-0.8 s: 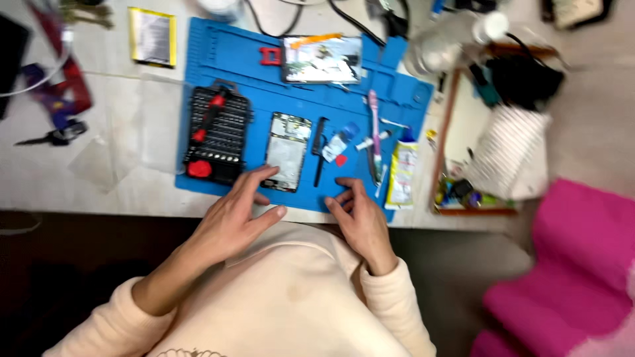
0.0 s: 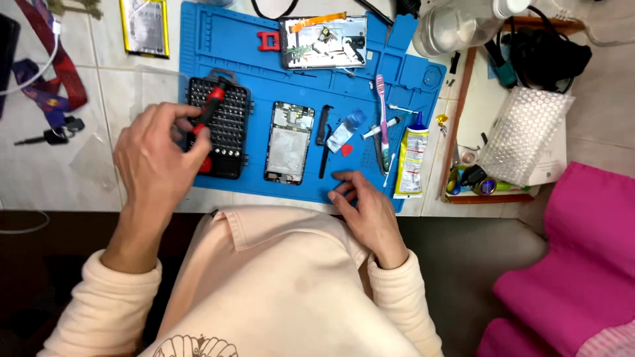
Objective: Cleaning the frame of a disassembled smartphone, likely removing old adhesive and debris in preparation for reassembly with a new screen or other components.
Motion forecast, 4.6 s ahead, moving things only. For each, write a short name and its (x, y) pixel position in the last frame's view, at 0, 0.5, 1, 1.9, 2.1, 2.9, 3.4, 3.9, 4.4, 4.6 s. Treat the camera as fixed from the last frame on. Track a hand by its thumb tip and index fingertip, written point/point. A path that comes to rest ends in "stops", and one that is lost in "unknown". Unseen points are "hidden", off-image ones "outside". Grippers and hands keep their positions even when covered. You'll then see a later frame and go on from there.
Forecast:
red and black precision screwdriver: (206, 112) (304, 172) (364, 168) (360, 162) (355, 153) (352, 133) (349, 130) (347, 132) (336, 126) (333, 121)
left hand: (197, 129)/(195, 117) (291, 171)/(295, 161) (279, 181)/(290, 147) (280, 184)/(287, 140) (292, 182)/(285, 142) (292, 169)/(285, 122) stops
right hand: (331, 193)/(334, 180) (303, 185)/(316, 150) (368, 186)/(386, 184) (371, 167)/(384, 164) (361, 161)/(375, 160) (362, 135)/(374, 141) (358, 129)/(372, 136) (351, 131)/(365, 137) (336, 129)/(342, 130) (328, 120)/(341, 120)

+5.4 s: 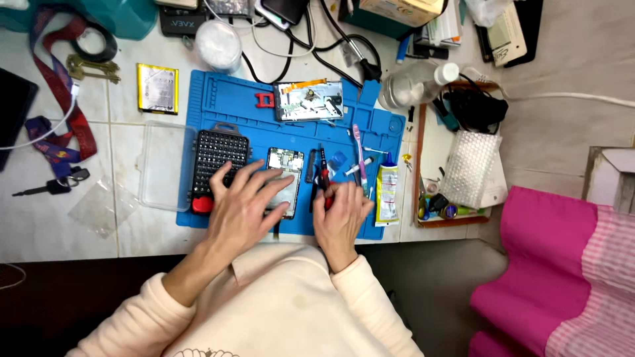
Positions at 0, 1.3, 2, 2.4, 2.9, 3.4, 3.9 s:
red and black precision screwdriver: (324, 178) (337, 182) stops
left hand: (288, 205)/(292, 180) (292, 252)/(290, 201) (56, 306)/(151, 224) outside/(45, 181) outside/(7, 116) outside (200, 242)/(167, 140)
right hand: (322, 191)/(329, 200) (340, 251)/(336, 239) (513, 208)/(471, 176) (468, 188)/(431, 171) (400, 200)/(359, 185) (427, 201)/(386, 191) (492, 236)/(529, 224)

